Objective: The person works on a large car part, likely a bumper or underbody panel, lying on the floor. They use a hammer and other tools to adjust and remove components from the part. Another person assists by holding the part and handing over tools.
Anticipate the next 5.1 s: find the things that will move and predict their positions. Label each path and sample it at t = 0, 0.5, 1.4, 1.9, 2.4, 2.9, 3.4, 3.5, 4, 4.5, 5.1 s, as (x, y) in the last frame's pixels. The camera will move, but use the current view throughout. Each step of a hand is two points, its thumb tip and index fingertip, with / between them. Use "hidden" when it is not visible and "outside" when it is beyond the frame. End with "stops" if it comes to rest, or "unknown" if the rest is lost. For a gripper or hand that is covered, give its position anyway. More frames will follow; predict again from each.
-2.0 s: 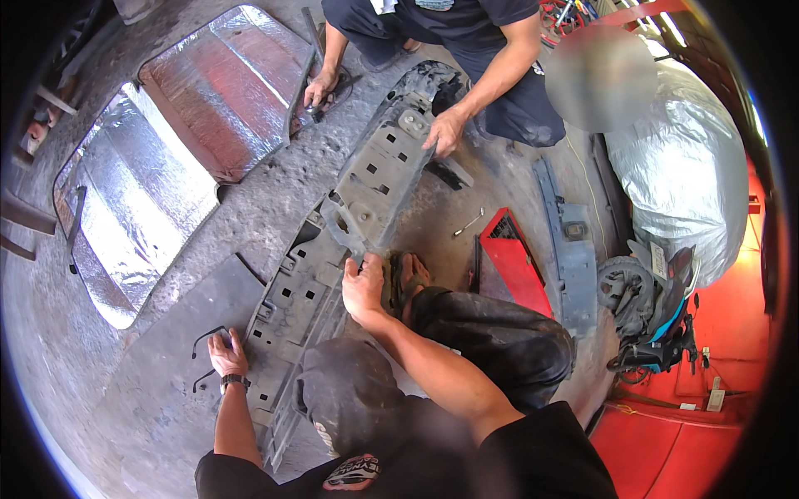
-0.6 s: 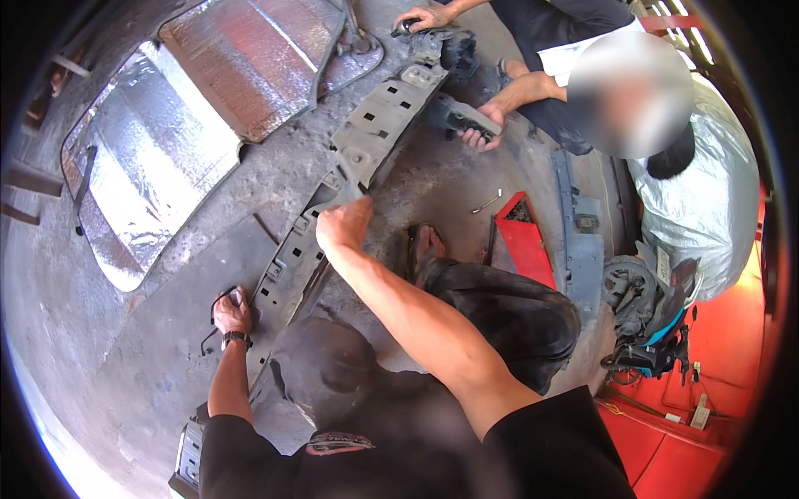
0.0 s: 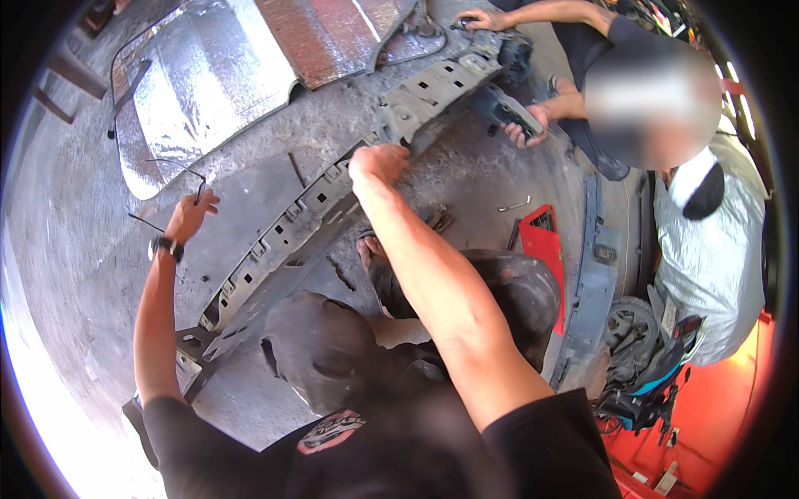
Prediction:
long gray metal car panel: (340, 187) (348, 186) (330, 140) (347, 149) (358, 155) (378, 166) (378, 164) (374, 163) (366, 165) (372, 148) (376, 144)
black-framed safety glasses: (178, 200) (225, 269) (166, 192) (169, 200) (203, 271) (251, 303) (227, 290) (220, 293) (241, 279) (248, 274) (254, 275)
left hand: (209, 190)/(211, 205) (269, 264)/(259, 260) (205, 185)/(186, 183) (211, 185)/(196, 183) (236, 258)/(223, 274) (292, 281)/(281, 292) (262, 266)/(245, 283) (255, 270)/(239, 288) (275, 268)/(257, 288) (285, 268)/(270, 290) (304, 292)/(281, 290)
right hand: (373, 155)/(395, 156) (349, 139)/(388, 152) (388, 183)/(387, 180) (401, 187)/(391, 191) (405, 190)/(392, 194) (422, 169)/(406, 175) (385, 159)/(377, 162) (377, 166)/(372, 167) (390, 159)/(376, 164) (419, 147)/(427, 147) (434, 112)/(426, 121)

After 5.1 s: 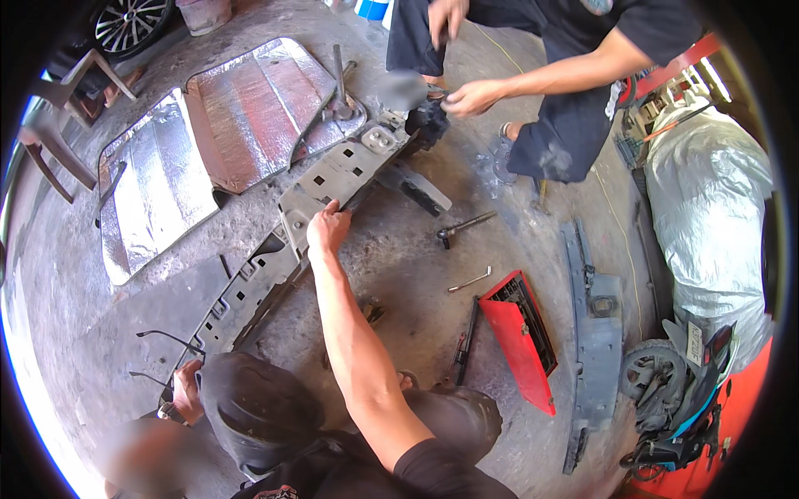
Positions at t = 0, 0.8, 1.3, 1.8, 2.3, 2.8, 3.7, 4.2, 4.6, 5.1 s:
long gray metal car panel: (290, 240) (300, 234) (283, 240) (271, 258) (271, 258) (271, 258) (271, 258) (288, 207) (284, 206) (282, 213)
black-framed safety glasses: (175, 359) (151, 366) (137, 379) (162, 297) (171, 228) (167, 217) (242, 192) (250, 178) stops
left hand: (218, 381)/(201, 377) (187, 378)/(178, 377) (181, 383)/(176, 382) (189, 308)/(191, 308) (201, 253)/(196, 256) (197, 241)/(189, 243) (277, 213)/(273, 214) (290, 196)/(281, 196) (286, 193)/(269, 203) (290, 198)/(277, 203)
right hand: (335, 196)/(336, 208) (338, 190)/(334, 198) (393, 166)/(383, 162) (242, 126)/(257, 129) (280, 42)/(300, 41) (450, 186)/(454, 186) (503, 241)/(503, 237) (550, 326)/(549, 331) (529, 370)/(527, 374) (498, 332)/(494, 337)

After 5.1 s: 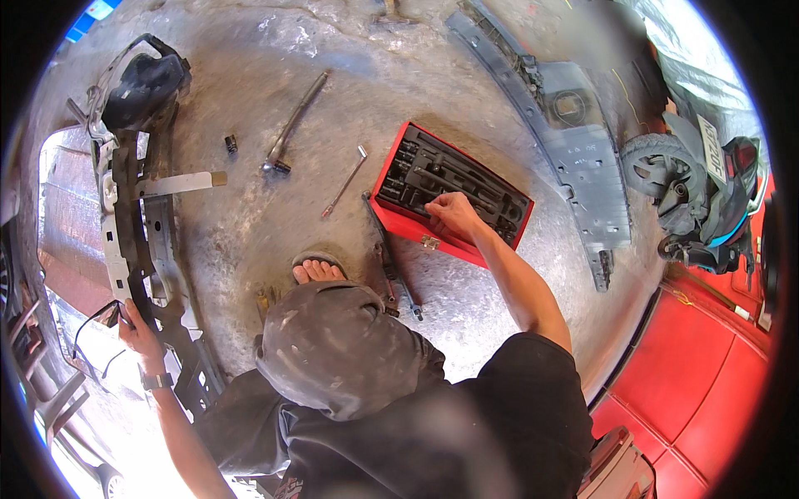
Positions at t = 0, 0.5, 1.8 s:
long gray metal car panel: (147, 287) (152, 286) (174, 351)
black-framed safety glasses: (105, 332) (105, 336) (127, 298)
small black socket: hidden (424, 204) (111, 169)
left hand: (129, 302)/(133, 303) (132, 299)/(137, 302) (142, 284)/(148, 290)
right hand: (427, 207)/(427, 212) (421, 199)/(423, 202) (112, 174)/(107, 163)

